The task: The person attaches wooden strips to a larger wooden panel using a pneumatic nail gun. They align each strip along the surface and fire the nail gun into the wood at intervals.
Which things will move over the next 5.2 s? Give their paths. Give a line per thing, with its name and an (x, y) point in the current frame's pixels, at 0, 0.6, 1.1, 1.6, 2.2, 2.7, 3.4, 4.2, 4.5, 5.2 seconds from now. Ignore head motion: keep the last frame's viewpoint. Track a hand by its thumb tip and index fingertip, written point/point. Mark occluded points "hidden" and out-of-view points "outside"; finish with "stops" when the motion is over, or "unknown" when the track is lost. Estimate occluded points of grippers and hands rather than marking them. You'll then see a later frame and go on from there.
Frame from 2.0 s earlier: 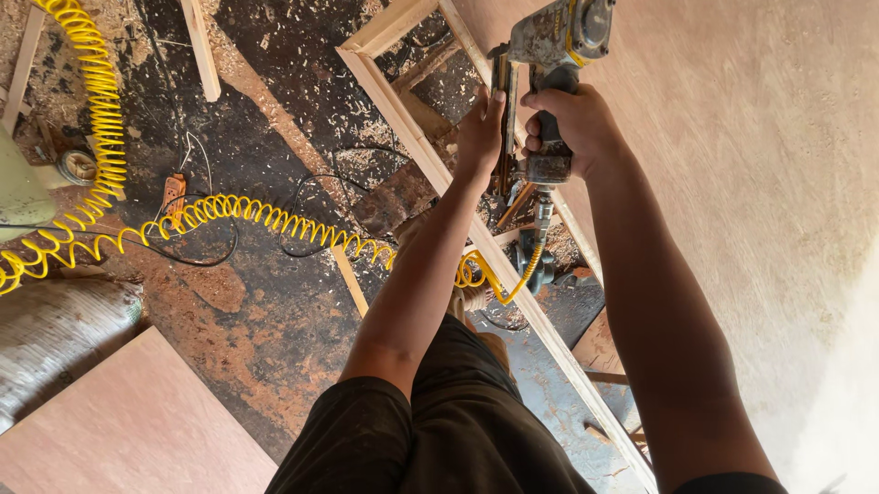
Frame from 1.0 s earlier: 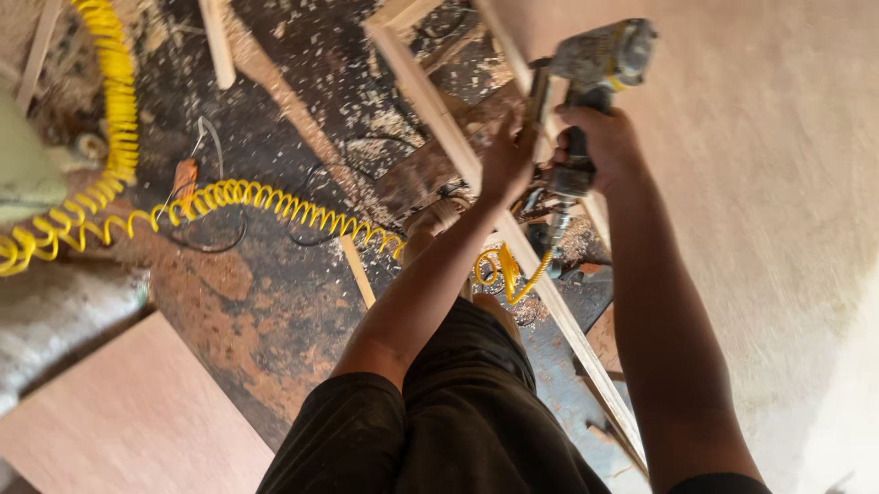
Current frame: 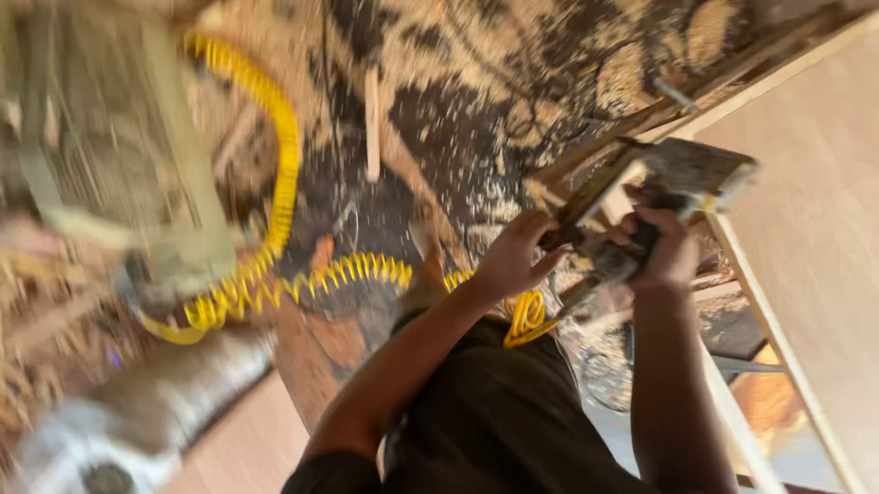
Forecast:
pneumatic nail gun: (657, 199) outside outside outside outside outside outside outside outside outside
yellow coiled air hose: (350, 268) outside outside outside outside outside outside outside outside outside
left hand: (561, 256)/(557, 231) outside outside outside outside outside outside outside outside outside
right hand: (648, 214)/(647, 192) outside outside outside outside outside outside outside outside outside

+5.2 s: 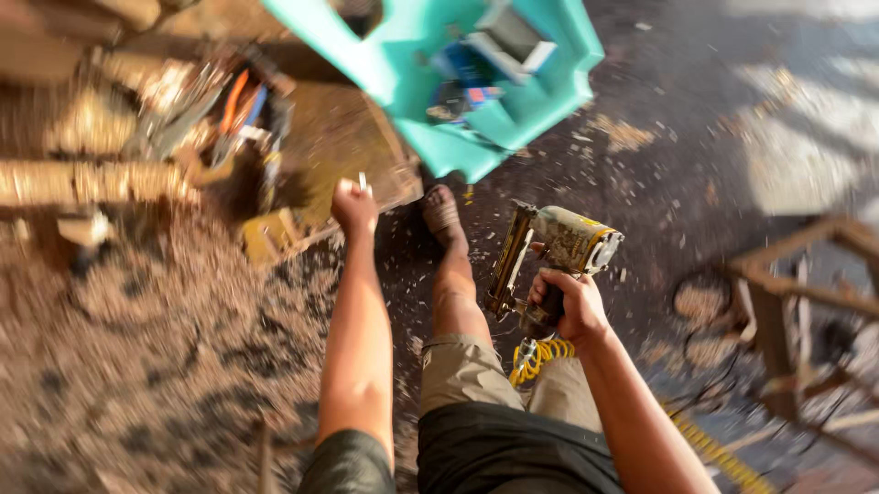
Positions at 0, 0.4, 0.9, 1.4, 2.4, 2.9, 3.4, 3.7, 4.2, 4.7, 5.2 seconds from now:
pneumatic nail gun: (556, 263) (708, 438) outside outside outside outside outside outside outside outside outside
yellow coiled air hose: (543, 357) outside outside outside outside outside outside outside outside stops
short silver strip of nails: (363, 181) (527, 350) outside outside outside hidden hidden hidden hidden hidden hidden
left hand: (360, 189)/(359, 193) (512, 344)/(522, 326) (740, 469)/(752, 466) outside outside outside outside outside outside outside outside
right hand: (545, 272)/(535, 255) (693, 436)/(684, 440) outside outside outside outside outside outside outside outside outside

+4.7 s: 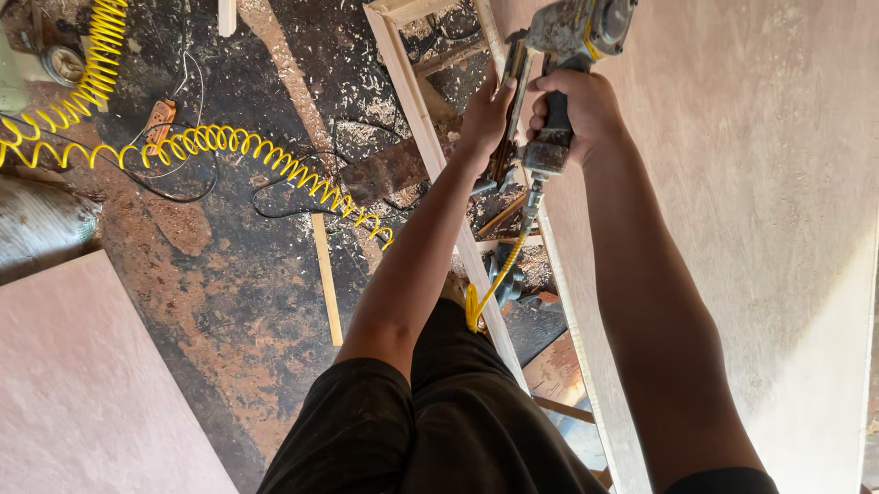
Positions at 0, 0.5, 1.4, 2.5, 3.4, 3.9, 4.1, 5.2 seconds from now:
pneumatic nail gun: (560, 75) (569, 124) (588, 211) (611, 322) (624, 388) (631, 416) (636, 426) outside
yellow coiled air hose: (220, 137) (221, 145) (255, 182) (324, 250) (383, 318) (395, 339) (398, 352) (444, 408)
left hand: (512, 82)/(495, 62) (524, 124)/(518, 109) (545, 204)/(531, 177) (573, 301)/(552, 270) (587, 368)/(566, 336) (596, 396)/(576, 362) (596, 403)/(575, 370) (620, 474)/(602, 437)
right hand: (545, 82)/(535, 89) (557, 135)/(545, 136) (575, 227)/(566, 221) (604, 337)/(593, 331) (617, 411)/(610, 403) (630, 438)/(620, 430) (631, 448)/(620, 440) outside

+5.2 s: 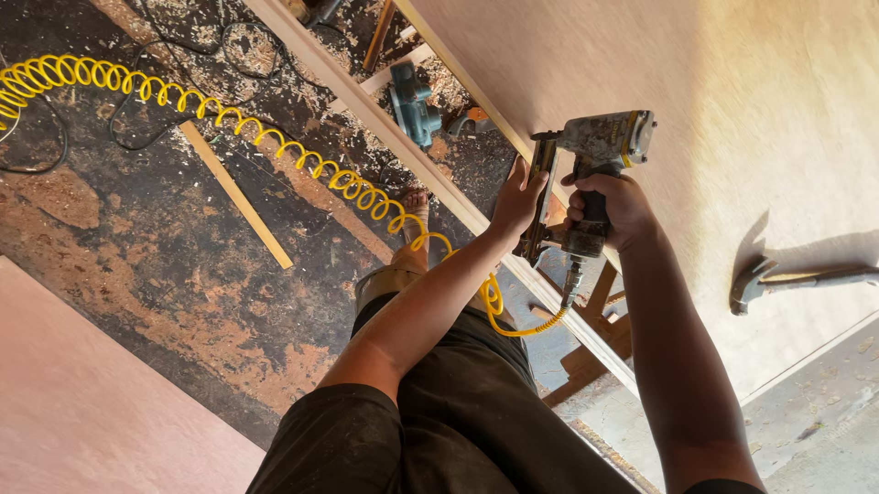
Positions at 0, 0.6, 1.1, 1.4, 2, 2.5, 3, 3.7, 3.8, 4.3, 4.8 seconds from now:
pneumatic nail gun: (591, 172) (629, 228) (655, 262) (670, 285) (688, 315) (703, 341) (704, 349) (697, 361) (697, 361) (697, 364) (692, 350)
yellow coiled air hose: (199, 104) (317, 169) (363, 203) (396, 220) (446, 249) (470, 269) (464, 264) (412, 261) (410, 258) (405, 247) (438, 277)
left hand: (546, 172)/(521, 154) (584, 225)/(574, 211) (610, 257)/(583, 237) (625, 274)/(596, 253) (643, 308)/(617, 286) (662, 332)/(637, 310) (664, 342)/(641, 321) (609, 243)/(598, 251) (610, 246)/(600, 256) (620, 262)/(588, 236) (637, 320)/(629, 308)
right hand: (582, 184)/(570, 182) (626, 242)/(614, 240) (657, 278)/(644, 275) (672, 301)/(660, 297) (693, 332)/(682, 328) (706, 354)/(694, 350) (704, 363)/(691, 359) (690, 363)/(679, 357) (689, 362)/(680, 358) (690, 364)/(679, 357) (694, 362)/(688, 362)

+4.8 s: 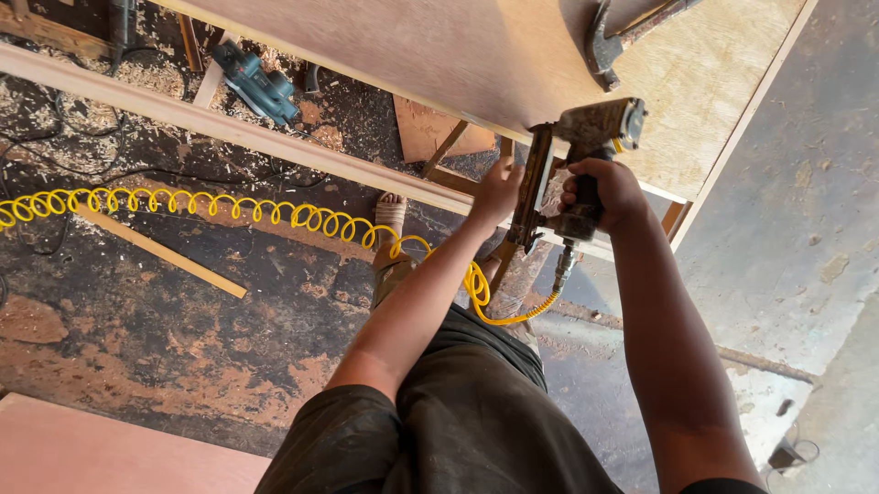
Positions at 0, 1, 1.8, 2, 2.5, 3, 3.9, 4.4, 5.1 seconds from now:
pneumatic nail gun: (584, 158) (635, 156) (688, 176) (699, 182) (729, 197) (738, 206) (724, 213) (542, 266) (259, 222)
yellow coiled air hose: (213, 206) (397, 253) (431, 254) (441, 254) (458, 254) (452, 255) (327, 278) (208, 322) outside
left hand: (518, 160)/(511, 154) (582, 177)/(569, 160) (635, 199)/(623, 184) (643, 199)/(633, 185) (670, 211)/(658, 198) (679, 214)/(662, 197) (622, 323)/(612, 296) (443, 340)/(440, 331) (259, 352)/(259, 356)
right hand: (577, 166)/(574, 171) (646, 171)/(634, 177) (693, 196)/(685, 200) (703, 202)/(697, 205) (732, 216)/(725, 220) (746, 221)/(733, 224) (716, 217)/(706, 221) (537, 266)/(537, 277) (244, 236)/(247, 223)

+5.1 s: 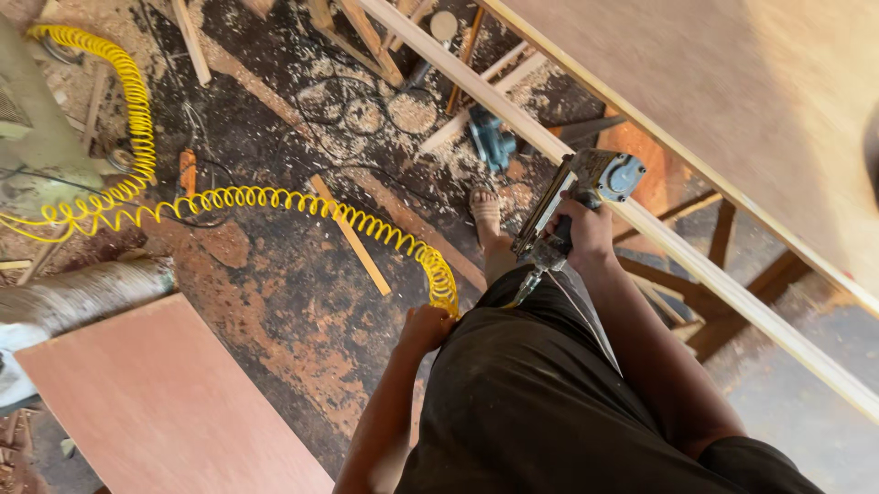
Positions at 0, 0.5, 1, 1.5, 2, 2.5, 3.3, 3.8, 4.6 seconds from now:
pneumatic nail gun: (577, 199) (499, 28) outside outside outside (504, 39) (515, 51) (523, 69) (407, 70)
yellow coiled air hose: (261, 198) (207, 99) (170, 59) (175, 50) (201, 64) (266, 101) (350, 84) (351, 98) (135, 112)
long thin pale wooden strip: (478, 107) (478, 107) (478, 107) (478, 107) (478, 107) (478, 107) (484, 78) (491, 82) (269, 122)
left hand: (455, 321)/(446, 327) (386, 160)/(379, 164) (330, 77)/(335, 80) (353, 80)/(359, 84) (369, 153)/(376, 149) (418, 155)/(416, 157) (434, 126)/(432, 119) (432, 127)/(432, 119) (133, 227)/(146, 224)
right hand: (559, 205)/(563, 198) (479, 36)/(482, 32) outside outside outside (501, 47)/(497, 49) (511, 64)/(503, 58) (525, 75)/(517, 70) (392, 84)/(394, 80)

